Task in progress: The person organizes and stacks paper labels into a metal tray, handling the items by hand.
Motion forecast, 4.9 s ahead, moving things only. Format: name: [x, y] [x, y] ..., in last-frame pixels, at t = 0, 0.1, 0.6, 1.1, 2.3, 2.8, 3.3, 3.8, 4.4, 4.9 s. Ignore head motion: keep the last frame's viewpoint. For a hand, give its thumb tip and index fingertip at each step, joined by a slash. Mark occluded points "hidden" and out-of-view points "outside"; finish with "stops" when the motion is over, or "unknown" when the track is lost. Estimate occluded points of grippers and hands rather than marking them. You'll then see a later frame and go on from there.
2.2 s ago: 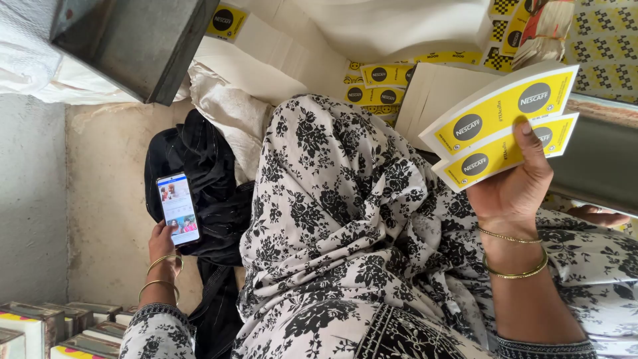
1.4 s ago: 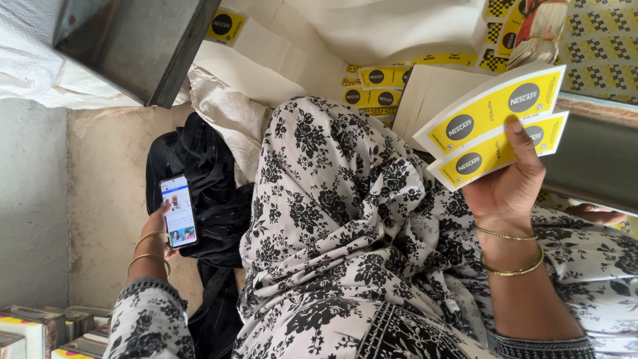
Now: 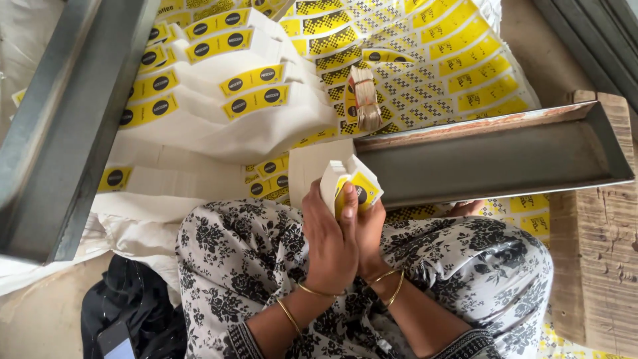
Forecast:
stack of yellow Nescafe paper labels: [351, 187] [349, 190] [331, 205] [319, 199] [307, 204] [191, 295] [188, 291] [201, 291] [219, 298] [214, 297]
left hand: [352, 200]/[324, 178] [350, 201]/[322, 180] [325, 194]/[313, 193] [300, 190]/[296, 189] [305, 247]/[274, 184] [179, 312]/[174, 270] [136, 324]/[145, 276] [186, 270]/[183, 259] [192, 272]/[193, 256] [196, 282]/[188, 258]
right hand: [350, 189]/[344, 186] [349, 188]/[345, 183] [340, 183]/[335, 195] [340, 174]/[324, 182] [312, 205]/[300, 192] [193, 324]/[175, 261] [209, 305]/[185, 265] [211, 312]/[193, 270] [201, 342]/[195, 266] [216, 315]/[206, 271]

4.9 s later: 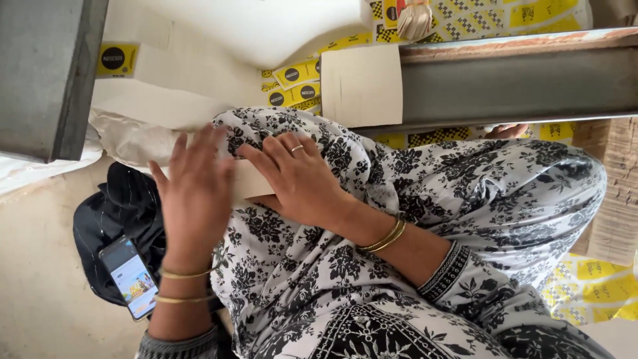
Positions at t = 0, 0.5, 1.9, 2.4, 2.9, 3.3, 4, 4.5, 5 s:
stack of yellow Nescafe paper labels: [249, 179] [238, 183] [234, 174] [233, 171] [229, 171] [314, 89] [428, 89] [429, 92] [435, 89]
left hand: [230, 161]/[218, 135] [163, 179]/[159, 158] [179, 287]/[160, 286] [110, 165]/[146, 114] [230, 193]/[204, 129] [296, 98]/[308, 34] [401, 74]/[403, 55] [425, 128]/[434, 69] [430, 130]/[437, 70]
right hand: [251, 199]/[245, 147] [256, 199]/[252, 149] [255, 189]/[247, 139] [248, 188]/[244, 139] [242, 188]/[244, 139] [331, 131]/[338, 87] [420, 82]/[439, 89] [457, 68]/[453, 78] [447, 62]/[442, 71]

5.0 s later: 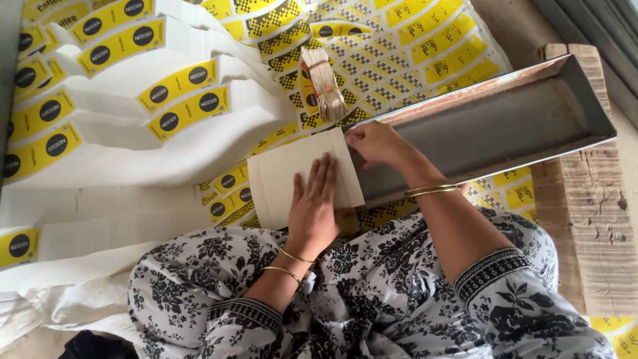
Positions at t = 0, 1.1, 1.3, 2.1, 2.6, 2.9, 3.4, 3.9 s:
stack of yellow Nescafe paper labels: [184, 98] [184, 98] [184, 98] [184, 98] [184, 98] [180, 102] [150, 115] [128, 114]
left hand: [348, 210]/[330, 160] [362, 189]/[342, 145] [355, 181]/[342, 146] [226, 113]/[212, 93] [179, 85]/[179, 57] [180, 68]/[203, 44] [174, 59]/[198, 37] [109, 76]/[93, 32]
right hand: [348, 138]/[350, 143] [357, 142]/[357, 143] [356, 145]/[356, 144] [303, 121]/[303, 124] [218, 76]/[226, 85] [221, 84]/[232, 88] [205, 93]/[224, 84] [197, 83]/[211, 77]

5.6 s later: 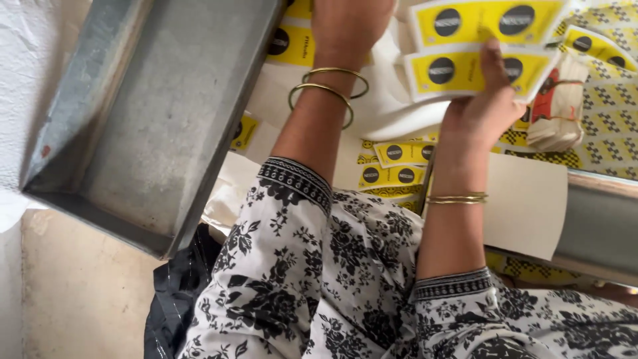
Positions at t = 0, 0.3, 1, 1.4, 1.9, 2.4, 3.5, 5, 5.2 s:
stack of yellow Nescafe paper labels: [480, 48] [510, 139] [579, 349] outside outside [591, 356] [618, 341] outside outside

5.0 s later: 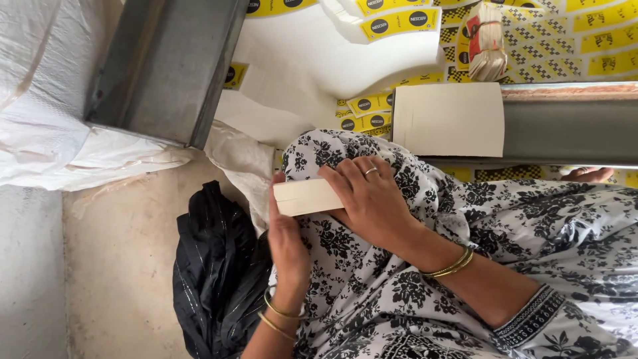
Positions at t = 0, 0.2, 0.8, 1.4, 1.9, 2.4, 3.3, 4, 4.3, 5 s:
stack of yellow Nescafe paper labels: [321, 195] [321, 196] [348, 197] [328, 193] [567, 105] [519, 125] [507, 133] [513, 133] stops
left hand: [257, 221]/[255, 180] [284, 186]/[269, 152] [325, 168]/[315, 141] [308, 206]/[312, 169] [495, 104]/[528, 48] [477, 114]/[489, 88] [511, 170]/[521, 127] [509, 173]/[510, 126] [515, 171]/[520, 124] [509, 160]/[520, 118]
right hand: [323, 210]/[324, 168] [323, 213]/[323, 170] [382, 172]/[349, 136] [339, 208]/[346, 164] [544, 116]/[588, 101] [502, 124]/[536, 121] [518, 108]/[516, 115] [525, 119]/[521, 119] [520, 130]/[517, 115] [530, 136]/[518, 117]

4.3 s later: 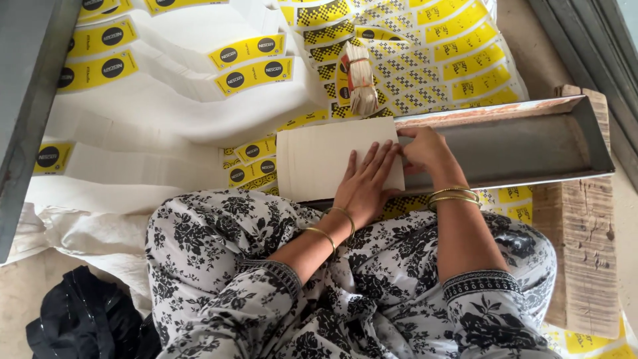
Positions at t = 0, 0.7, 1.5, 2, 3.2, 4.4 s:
left hand: [396, 189]/[390, 146] [388, 180]/[387, 141] [233, 59]/outside [234, 53]/outside [167, 5]/outside [181, 23]/[175, 22]
right hand: [398, 147]/[395, 133] [410, 150]/[398, 133] [349, 108]/[351, 94] [303, 5]/[298, 26] outside/[267, 11] outside

